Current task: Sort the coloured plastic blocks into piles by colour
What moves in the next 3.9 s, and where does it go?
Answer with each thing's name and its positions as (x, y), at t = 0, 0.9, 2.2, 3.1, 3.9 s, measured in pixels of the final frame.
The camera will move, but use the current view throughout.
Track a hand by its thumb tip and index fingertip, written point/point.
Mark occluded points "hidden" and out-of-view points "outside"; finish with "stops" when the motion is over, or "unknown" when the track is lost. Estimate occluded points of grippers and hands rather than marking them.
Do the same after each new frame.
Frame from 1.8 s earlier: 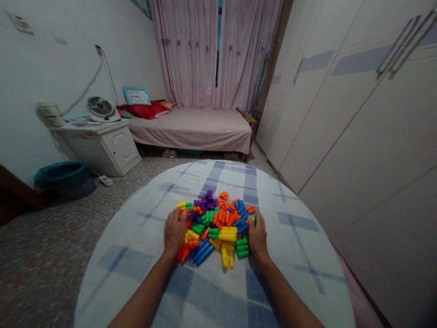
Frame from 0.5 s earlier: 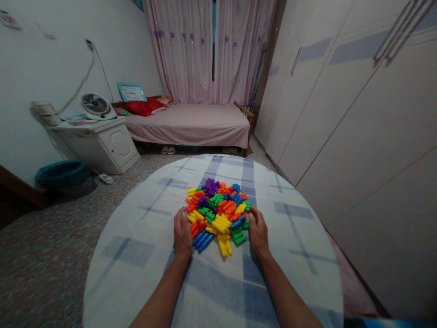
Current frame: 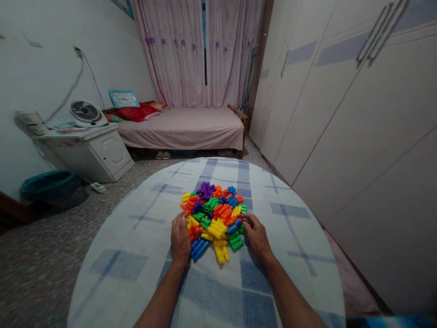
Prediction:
blue plastic block: (235, 226) (238, 225) (269, 215) (265, 216) (265, 216)
blue plastic block: (199, 249) (199, 249) (199, 249) (193, 252) (199, 259)
right hand: (243, 222)/(239, 217) (242, 225)/(239, 221) (271, 212)/(273, 206) (200, 253)/(195, 248) (203, 264)/(195, 252)

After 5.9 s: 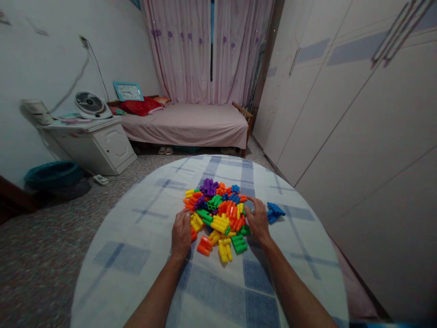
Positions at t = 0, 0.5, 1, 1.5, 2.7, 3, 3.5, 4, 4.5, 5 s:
blue plastic block: (234, 198) (236, 198) (274, 193) (279, 203) stops
blue plastic block: hidden hidden (227, 197) (227, 197) (228, 198) (261, 190) (273, 202) (268, 198) stops
orange plastic block: (193, 235) (193, 235) (193, 235) (193, 235) (193, 235) (193, 235) (193, 235) (193, 235) (190, 235) (180, 225)
left hand: (187, 214)/(193, 212) (188, 213)/(194, 212) (189, 213)/(194, 212) (188, 214)/(194, 212) (189, 213)/(195, 212) (189, 213)/(195, 212) (189, 213)/(195, 212) (183, 213)/(188, 209) (193, 234)/(189, 231) (184, 227)/(181, 220)
right hand: (247, 206)/(245, 198) (236, 200)/(236, 196) (274, 196)/(275, 194) (277, 200)/(277, 201) (229, 201)/(225, 198) (264, 192)/(263, 189) (286, 205)/(286, 200) (275, 209)/(272, 203) (253, 214)/(249, 213) (253, 215)/(249, 212)

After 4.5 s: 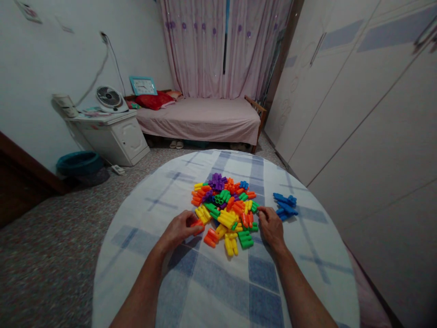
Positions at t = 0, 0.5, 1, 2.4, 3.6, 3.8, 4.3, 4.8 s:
orange plastic block: (197, 226) (189, 216) (174, 205) (175, 199) (174, 205) stops
orange plastic block: (198, 196) (198, 196) (198, 196) (198, 196) (198, 196) (191, 195) (171, 195) (172, 195)
left hand: (200, 225)/(196, 223) (192, 218)/(190, 212) (175, 207)/(174, 201) (177, 198)/(175, 193) (199, 201)/(198, 192) (191, 199)/(190, 190) (173, 196)/(169, 194) (184, 200)/(186, 194)

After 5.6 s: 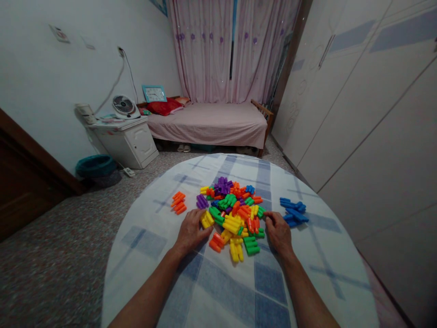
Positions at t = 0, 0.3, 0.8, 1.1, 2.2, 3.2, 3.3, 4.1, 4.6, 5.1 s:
yellow plastic block: (207, 220) (190, 227) (180, 238) stops
yellow plastic block: (233, 224) (233, 224) (233, 224) (233, 224) hidden (240, 218) (252, 214) (250, 213) (253, 212) (260, 214)
yellow plastic block: hidden hidden hidden hidden hidden hidden (228, 213) (232, 216) (239, 221) (242, 220)
left hand: (210, 227)/(208, 211) (192, 234)/(191, 216) (187, 239)/(184, 224) (209, 231)/(211, 217) unknown
right hand: (268, 218)/(263, 215) (268, 218)/(263, 215) (268, 218)/(263, 215) (268, 218)/(263, 215) (268, 217)/(263, 215) (251, 220)/(249, 223) (257, 218)/(254, 221) (255, 219)/(254, 221) (247, 224)/(245, 221) (267, 215)/(263, 219)

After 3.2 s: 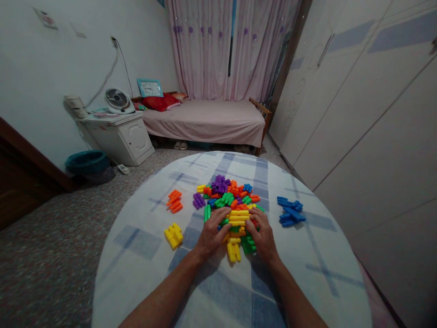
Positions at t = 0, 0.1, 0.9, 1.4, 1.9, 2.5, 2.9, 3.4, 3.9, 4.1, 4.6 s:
yellow plastic block: (238, 218) (251, 213) (248, 212) (251, 211) (258, 213) (236, 220) (168, 218) (172, 223) stops
yellow plastic block: hidden (225, 212) (230, 215) (237, 220) (240, 220) (240, 220) (240, 220) (240, 220) (240, 220) (243, 222) (187, 212)
left hand: (228, 223)/(231, 210) (224, 219)/(226, 207) (226, 222)/(227, 209) (234, 229)/(234, 220) (222, 217)/(222, 213) (225, 220)/(227, 214) (166, 216)/(167, 211) (168, 218)/(170, 215) (245, 226)/(241, 210) (246, 226)/(244, 213) (192, 213)/(191, 202)
right hand: (249, 220)/(247, 222) (255, 217)/(252, 220) (253, 218)/(252, 221) (245, 223)/(243, 220) (265, 214)/(261, 218) (251, 222)/(248, 218) (262, 218)/(258, 216) stops

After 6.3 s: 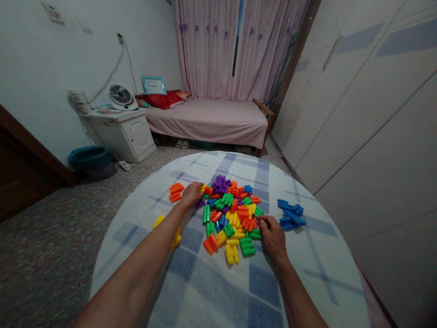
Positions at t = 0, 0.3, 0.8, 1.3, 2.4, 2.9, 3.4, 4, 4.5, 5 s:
yellow plastic block: (203, 189) (200, 187) (211, 198) (242, 220) (167, 199) stops
green plastic block: hidden (209, 186) (223, 196) (255, 222) (263, 215) (265, 215) (284, 203) (263, 189) stops
left hand: (203, 192)/(205, 187) (201, 191)/(199, 185) (212, 202)/(213, 192) (240, 224)/(246, 215) (166, 199)/(165, 194) (214, 217)/(216, 210) (208, 213)/(209, 208) stops
right hand: (263, 221)/(257, 219) (263, 221)/(257, 219) (266, 218)/(262, 213) (254, 221)/(252, 214) (267, 216)/(266, 216) (273, 216)/(270, 217) (281, 202)/(284, 202) (265, 194)/(263, 188) (258, 213)/(254, 207) (265, 210)/(264, 202)

